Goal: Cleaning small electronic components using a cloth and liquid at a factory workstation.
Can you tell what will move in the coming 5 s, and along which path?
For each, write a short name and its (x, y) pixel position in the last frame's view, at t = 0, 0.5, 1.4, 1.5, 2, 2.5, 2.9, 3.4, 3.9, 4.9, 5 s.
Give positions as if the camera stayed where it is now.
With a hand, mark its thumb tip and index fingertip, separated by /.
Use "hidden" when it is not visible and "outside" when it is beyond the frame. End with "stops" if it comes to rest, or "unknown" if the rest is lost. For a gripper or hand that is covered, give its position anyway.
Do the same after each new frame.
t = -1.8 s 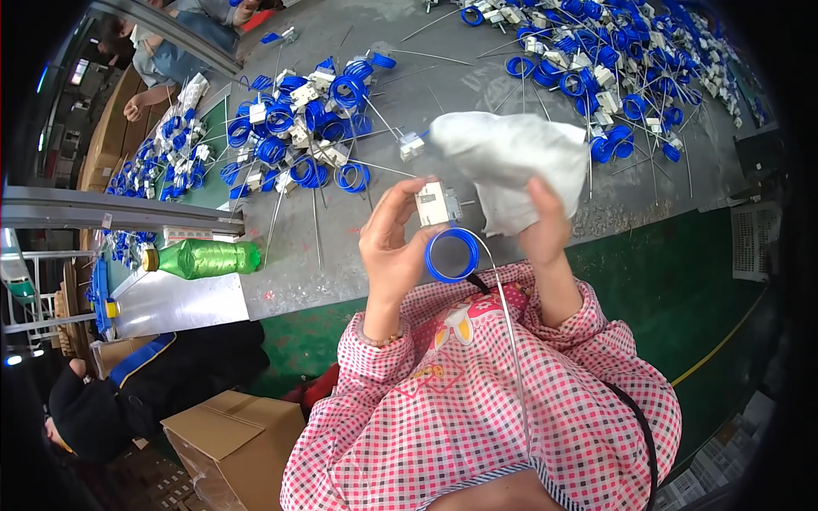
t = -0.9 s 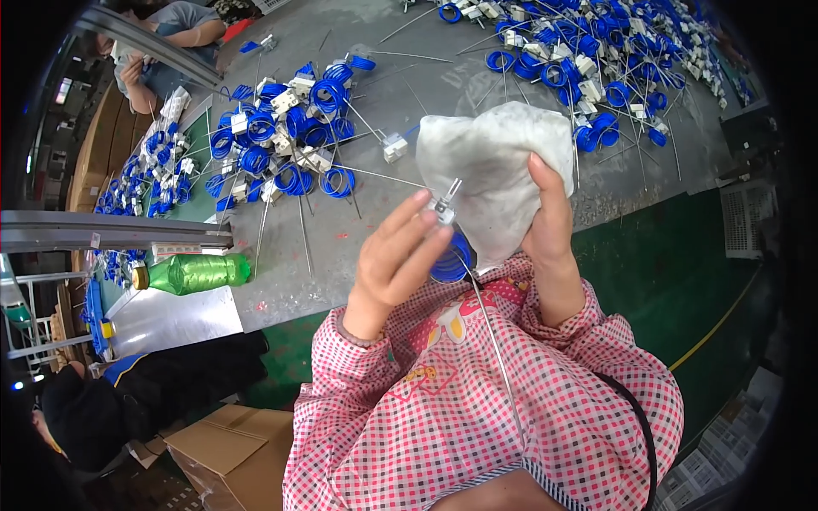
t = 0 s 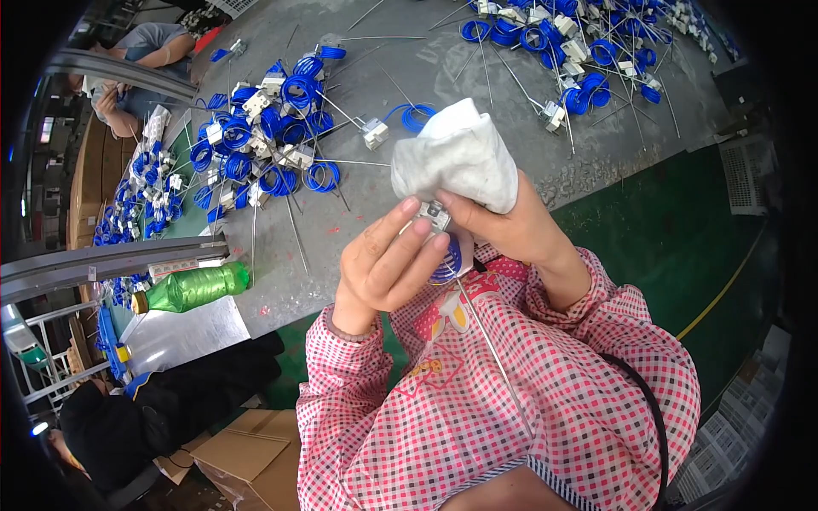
white cleaning cloth: (456, 161) (462, 152) (465, 154) (463, 153) (676, 141) (712, 192) (706, 183) (690, 166) (548, 144) (493, 222) (521, 176)
white thermostat with blue coil: (433, 217) (433, 219) (430, 222) (430, 217) (160, 99) hidden hidden hidden hidden hidden hidden
white thermostat with blue coil: (553, 115) (553, 115) (553, 115) (553, 115) (553, 115) (553, 115) (551, 131) (488, 163) (457, 161) (348, 183) (347, 189)
left hand: (429, 240)/(441, 234) (428, 241)/(442, 237) (424, 242)/(440, 240) (423, 238)/(439, 235) (168, 106)/(144, 90) (341, 29)/outside (546, 141)/(562, 116) (483, 179)/(499, 139) (472, 184)/(424, 136) (364, 208)/(321, 178) (341, 217)/(312, 174)
right hand: (448, 207)/(436, 168) (454, 183)/(449, 137) (453, 190)/(450, 146) (453, 186)/(450, 143) (723, 165)/(716, 143) (736, 228)/(732, 198) (733, 222)/(730, 188) (726, 201)/(717, 167) (564, 167)/(578, 122) (488, 251)/(483, 208) (542, 189)/(549, 145)

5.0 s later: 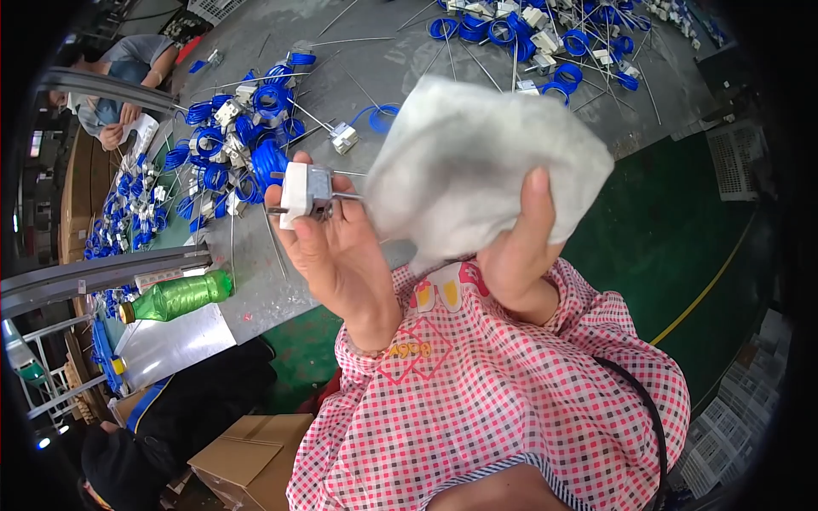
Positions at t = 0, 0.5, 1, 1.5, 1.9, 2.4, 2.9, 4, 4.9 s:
white cleaning cloth: (479, 169) (441, 197) (625, 153) (566, 147) (520, 159) (503, 152) (552, 135) (469, 122) (464, 113)
white thermostat with blue coil: (305, 194) (340, 187) (426, 158) (466, 161) (417, 150) (417, 156) (402, 164) (435, 194) (422, 187)
left hand: (297, 221)/(272, 182) (354, 209)/(340, 169) (438, 180)/(397, 129) (470, 192)/(444, 125) (437, 176)/(379, 127) (439, 182)/(387, 127) (405, 181)/(377, 125) (444, 205)/(427, 164) (421, 200)/(411, 161)
right hand: (501, 180)/(508, 135) (390, 257)/(382, 170) (654, 175)/(664, 157) (546, 181)/(552, 141) (506, 193)/(500, 155) (471, 169)/(472, 121) (620, 125)/(604, 83) (460, 148)/(457, 85) (455, 145)/(448, 105)

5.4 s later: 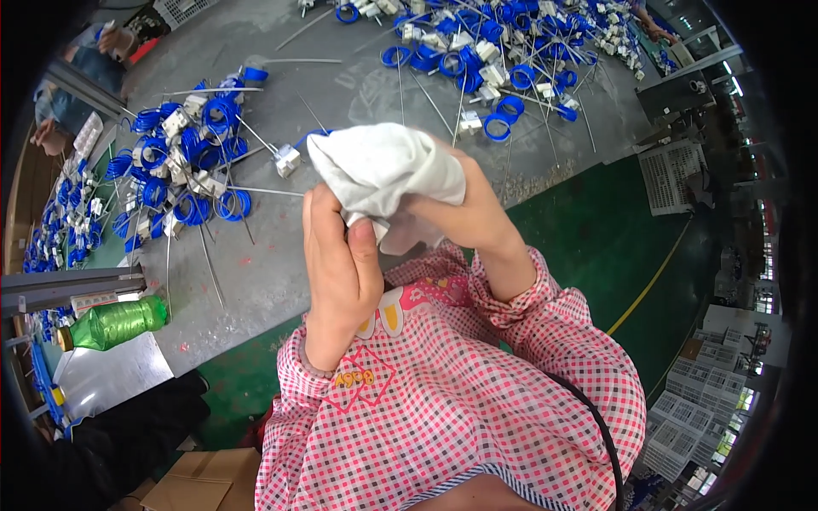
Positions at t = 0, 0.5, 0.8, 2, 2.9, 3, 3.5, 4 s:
white cleaning cloth: (383, 172) (390, 165) (428, 143) (529, 145) (513, 156) (499, 147) (489, 168) (476, 184)
white thermostat with blue coil: (373, 227) (372, 217) (413, 199) (97, 114) hidden hidden hidden hidden
left hand: (365, 219)/(353, 185) (365, 217)/(358, 184) (404, 216)/(394, 184) (108, 118)/(86, 105) (503, 186)/(502, 157) (483, 167)/(482, 133) (455, 185)/(457, 125) (435, 180)/(428, 152)
right hand: (402, 207)/(391, 135) (398, 199)/(392, 138) (429, 166)/(419, 137) (602, 152)/(576, 128) (539, 162)/(532, 126) (528, 164)/(523, 128) (535, 176)/(557, 140) (537, 203)/(544, 191)

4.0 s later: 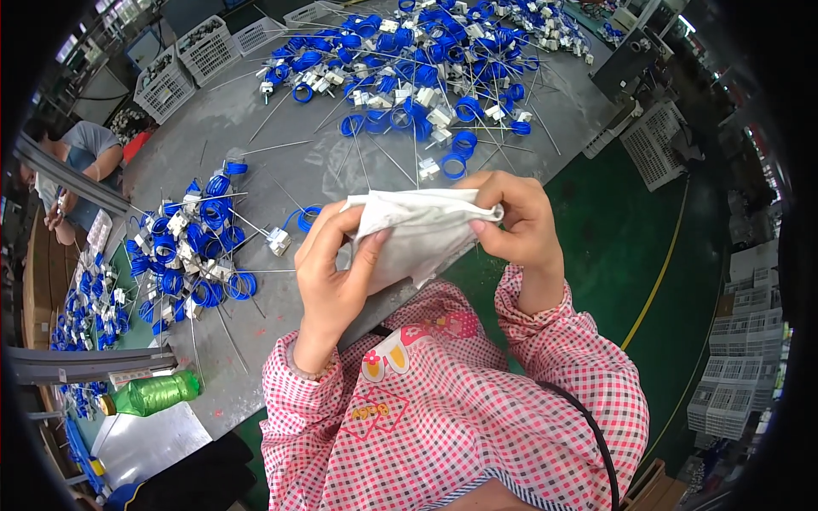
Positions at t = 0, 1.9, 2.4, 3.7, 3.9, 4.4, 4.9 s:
white cleaning cloth: (415, 227) (444, 242) (459, 229) (465, 154) (443, 152) (414, 195) (437, 186)
white thermostat with blue coil: hidden hidden hidden (310, 123) (350, 160) (338, 213) (314, 199)
left hand: (381, 233)/(368, 213) (410, 253)/(404, 213) (447, 156)/(447, 141) (321, 124)/(291, 104) (382, 178)/(316, 135) (361, 225)/(304, 192) (332, 226)/(294, 183)
right hand: (476, 227)/(480, 214) (491, 239)/(484, 188) (493, 259)/(443, 220) (503, 157)/(482, 132) (471, 166)/(463, 132) (386, 226)/(381, 185) (469, 187)/(471, 151)

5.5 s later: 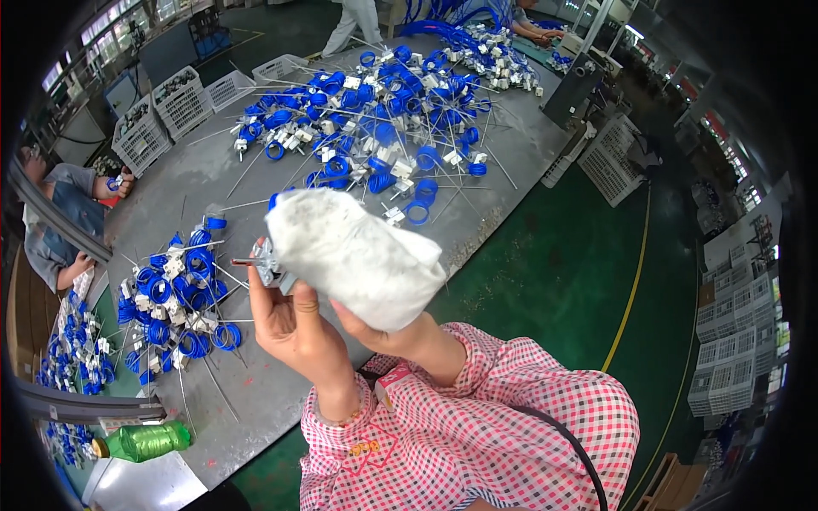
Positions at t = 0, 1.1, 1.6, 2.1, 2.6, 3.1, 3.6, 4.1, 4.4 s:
white cleaning cloth: (358, 255) (382, 263) (421, 242) (406, 255) (420, 224) (434, 221) (381, 246) (406, 245) (374, 243)
white thermostat with blue coil: (272, 263) (295, 255) (314, 236) (312, 240) (299, 258) (365, 260) (350, 270) (325, 254) (334, 275)
left hand: (304, 276)/(258, 250) (315, 270)/(280, 238) (321, 248)/(307, 216) (332, 254)/(298, 243) (329, 263)/(286, 237) (381, 278)/(331, 226) (364, 277)/(314, 231) (343, 264)/(286, 229) (362, 277)/(311, 228)
right hand: (331, 306)/(317, 263) (347, 317)/(346, 253) (438, 260)/(456, 212) (384, 288)/(386, 248) (466, 204)/(465, 180) (419, 253)/(424, 214) (374, 280)/(368, 240) (442, 222)/(447, 191) (367, 279)/(363, 235)

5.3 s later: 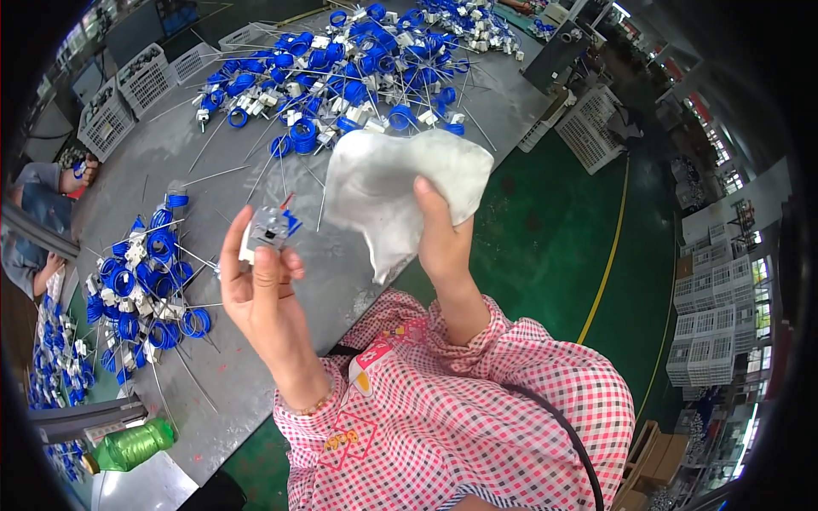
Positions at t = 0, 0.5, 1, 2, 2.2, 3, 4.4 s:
white cleaning cloth: (399, 189) (358, 202) (359, 201) (380, 207) (385, 203) (380, 211) (383, 210)
white thermostat with blue coil: (266, 233) (307, 242) (310, 245) (334, 241) (342, 238) (328, 236) (328, 240)
left hand: (265, 244)/(249, 214) (304, 250)/(290, 220) (323, 256)/(294, 227) (346, 252)/(319, 230) (352, 245)/(325, 225) (327, 242)/(314, 223) (331, 244)/(315, 226)
right hand: (419, 187)/(419, 154) (340, 248)/(333, 202) (331, 236)/(335, 193) (363, 219)/(370, 182) (370, 207)/(371, 172) (363, 209)/(368, 179) (366, 225)/(370, 175)

